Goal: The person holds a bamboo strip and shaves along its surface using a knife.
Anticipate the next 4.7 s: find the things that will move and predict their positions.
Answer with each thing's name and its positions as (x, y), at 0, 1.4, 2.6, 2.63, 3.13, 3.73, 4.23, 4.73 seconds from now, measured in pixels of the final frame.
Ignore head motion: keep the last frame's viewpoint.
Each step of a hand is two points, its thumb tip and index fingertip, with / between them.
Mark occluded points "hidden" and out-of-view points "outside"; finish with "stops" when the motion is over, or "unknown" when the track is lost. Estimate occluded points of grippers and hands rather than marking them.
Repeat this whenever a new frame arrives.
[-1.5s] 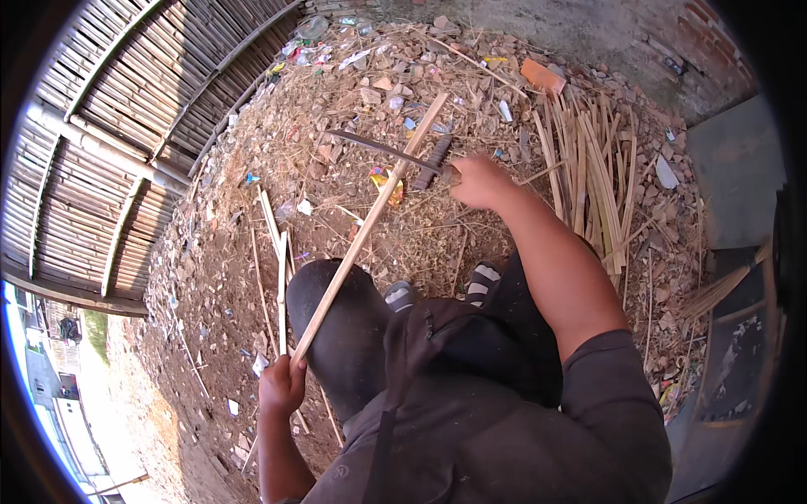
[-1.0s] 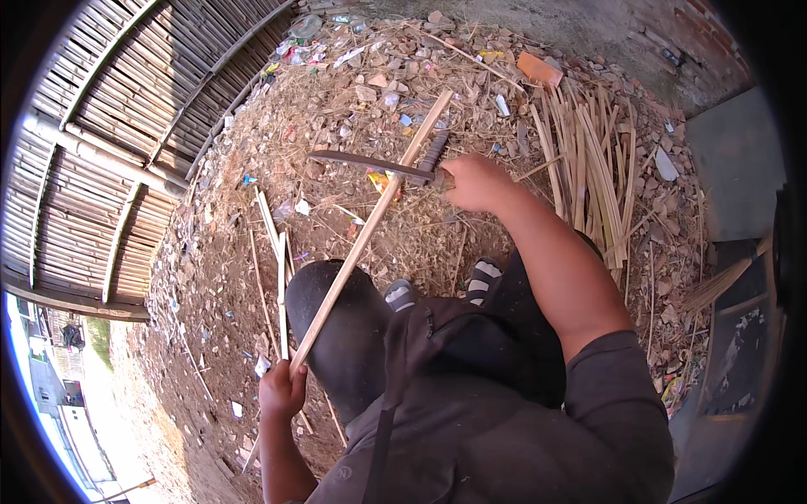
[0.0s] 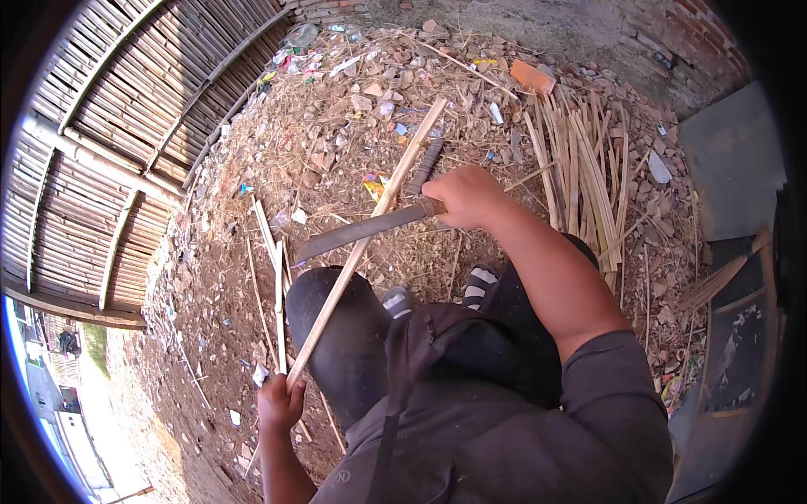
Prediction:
long bamboo strip: (356, 255) (350, 260) (344, 263) stops
long dark-bladed knife: (372, 227) (375, 224) (408, 140) (398, 147) (392, 162) (385, 185) (379, 198) (381, 200)
left hand: (300, 380)/(287, 391) (293, 387)/(283, 396) (287, 388)/(276, 398) stops
right hand: (449, 207)/(447, 196) (454, 204)/(450, 191) (469, 180)/(468, 169) (465, 182)/(463, 170) (463, 188)/(459, 175) (460, 189)/(455, 176) (457, 196)/(452, 184) (459, 195)/(454, 185)

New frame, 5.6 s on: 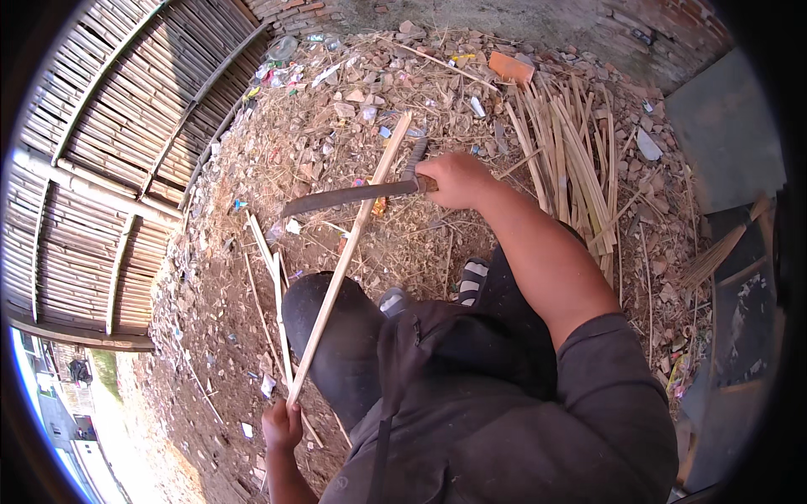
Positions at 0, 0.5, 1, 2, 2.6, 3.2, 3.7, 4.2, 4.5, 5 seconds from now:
long bamboo strip: (340, 268) (343, 272) (332, 270) (370, 265) (366, 261) (373, 260) (363, 256) (363, 263) (358, 261) (352, 254)
long dark-bladed knife: (359, 193) (368, 189) (445, 94) (375, 184) (363, 198) (394, 152) (369, 166) (348, 233) (354, 191) (337, 257)
left hand: (296, 403)/(289, 416) (294, 404)/(285, 416) (296, 403)/(289, 414) (321, 389)/(312, 399) (323, 388)/(313, 399) (318, 380)/(306, 391) (319, 381)/(313, 394) stops
right hand: (436, 192)/(426, 181) (441, 189)/(438, 178) (464, 145)/(469, 135) (447, 200)/(438, 191) (438, 203)/(433, 191) (456, 182)/(456, 173) (435, 188)/(432, 172) (424, 220)/(420, 212) (425, 209)/(420, 198) (411, 233)/(408, 225)

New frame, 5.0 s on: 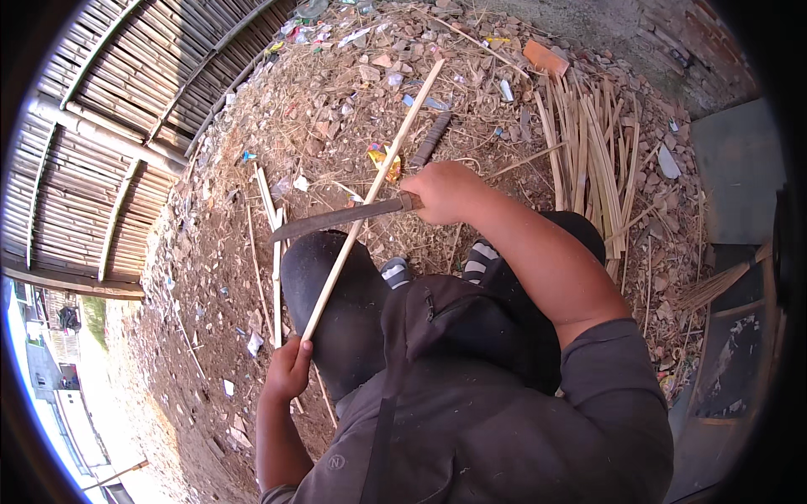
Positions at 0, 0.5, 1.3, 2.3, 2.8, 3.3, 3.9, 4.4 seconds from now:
long dark-bladed knife: (347, 215) (360, 156) (354, 183) (376, 140) (355, 177) (363, 153) (360, 195) (377, 188)
left hand: (308, 341)/(305, 355) (309, 337)/(307, 352) (303, 336)/(309, 357) (307, 345)/(298, 359) (306, 336)/(300, 354) (310, 335)/(303, 353) (298, 341)/(291, 357) (296, 341)/(287, 355)
right hand: (428, 202)/(425, 193) (431, 185)/(427, 173) (435, 195)/(432, 183) (434, 180)/(441, 160) (428, 196)/(425, 182) (432, 183)/(433, 169) (438, 195)/(443, 178) (451, 195)/(454, 179)

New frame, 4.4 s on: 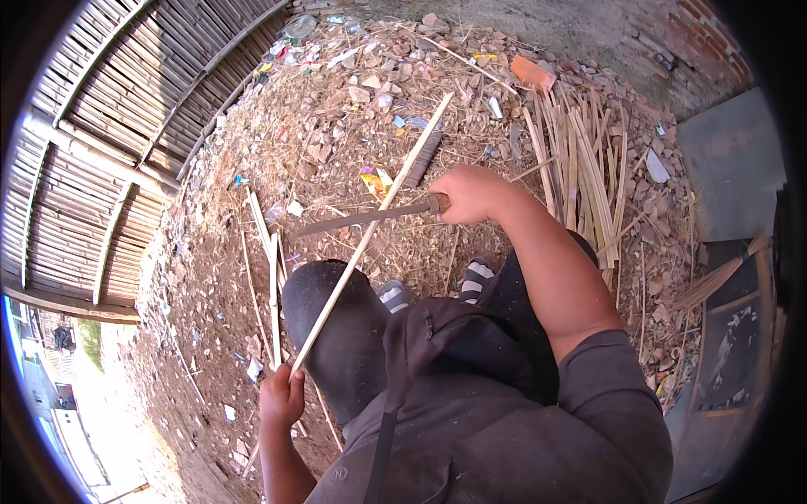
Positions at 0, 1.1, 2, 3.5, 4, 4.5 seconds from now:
long bamboo strip: (362, 246) (368, 248) (341, 229) (363, 246) (361, 254) (356, 254)
long dark-bladed knife: (372, 215) (425, 136) (461, 81) (346, 220) (405, 135) (374, 185)
left hand: (300, 370)/(291, 383) (298, 362)/(288, 377) (294, 374)/(288, 389) (311, 367)/(303, 371) (310, 361)/(301, 369) (307, 362)/(297, 375)
right hand: (445, 219)/(448, 203) (468, 182)/(468, 170) (485, 148)/(492, 141) (425, 229)/(424, 217) (452, 188)/(462, 179) (434, 213)/(431, 200)

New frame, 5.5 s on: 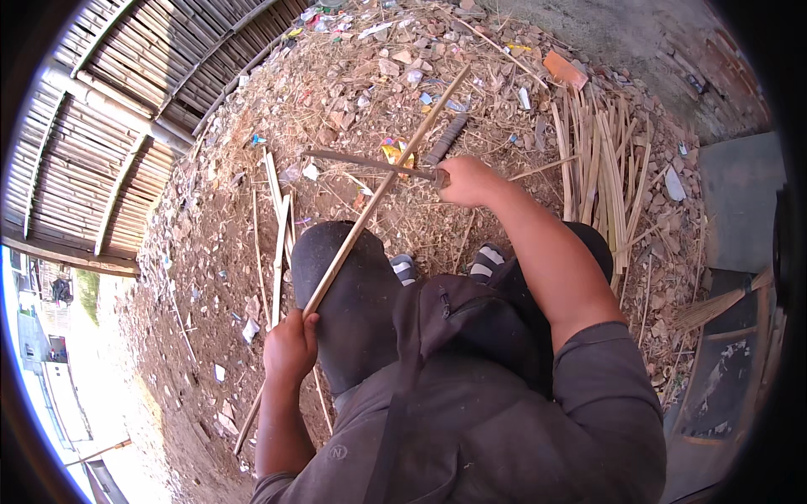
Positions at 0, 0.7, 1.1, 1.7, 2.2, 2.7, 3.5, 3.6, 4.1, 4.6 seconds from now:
long dark-bladed knife: (376, 164) (361, 205) (360, 200) (400, 152) (428, 104) (391, 151) (417, 114) (368, 180) (357, 204) (357, 199)
right hand: (444, 200)/(447, 193) (443, 206)/(437, 194) (444, 201)/(439, 192) (464, 184)/(462, 173) (476, 164)/(473, 153) (462, 186)/(459, 176) (470, 168)/(473, 157) (445, 194)/(448, 180) (439, 205)/(437, 195) (440, 197)/(438, 187)

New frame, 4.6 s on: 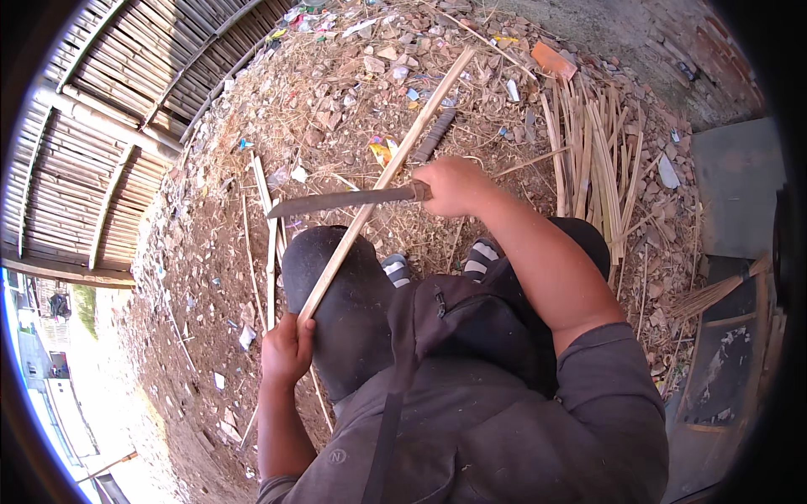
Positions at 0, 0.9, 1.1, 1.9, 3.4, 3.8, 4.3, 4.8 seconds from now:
long bamboo strip: (373, 200) (365, 186) (354, 184) (363, 190) (360, 205) (362, 206) (347, 196) (355, 185)
long dark-bladed knife: (347, 199) (369, 152) (339, 174) (373, 139) (373, 150) (425, 95) (453, 73) hidden
left hand: (310, 319)/(298, 330) (308, 313)/(299, 327) (305, 314)/(297, 329) (305, 314)/(295, 327) (300, 342)/(288, 352) (302, 340)/(288, 348) (299, 335)/(289, 345) (306, 316)/(296, 325)
right hand: (432, 195)/(430, 184) (432, 187)/(432, 176) (421, 197)/(418, 183) (440, 180)/(441, 168) (457, 170)/(458, 157) (473, 152)/(480, 143) (495, 137)/(506, 130) (581, 277)/(589, 280)

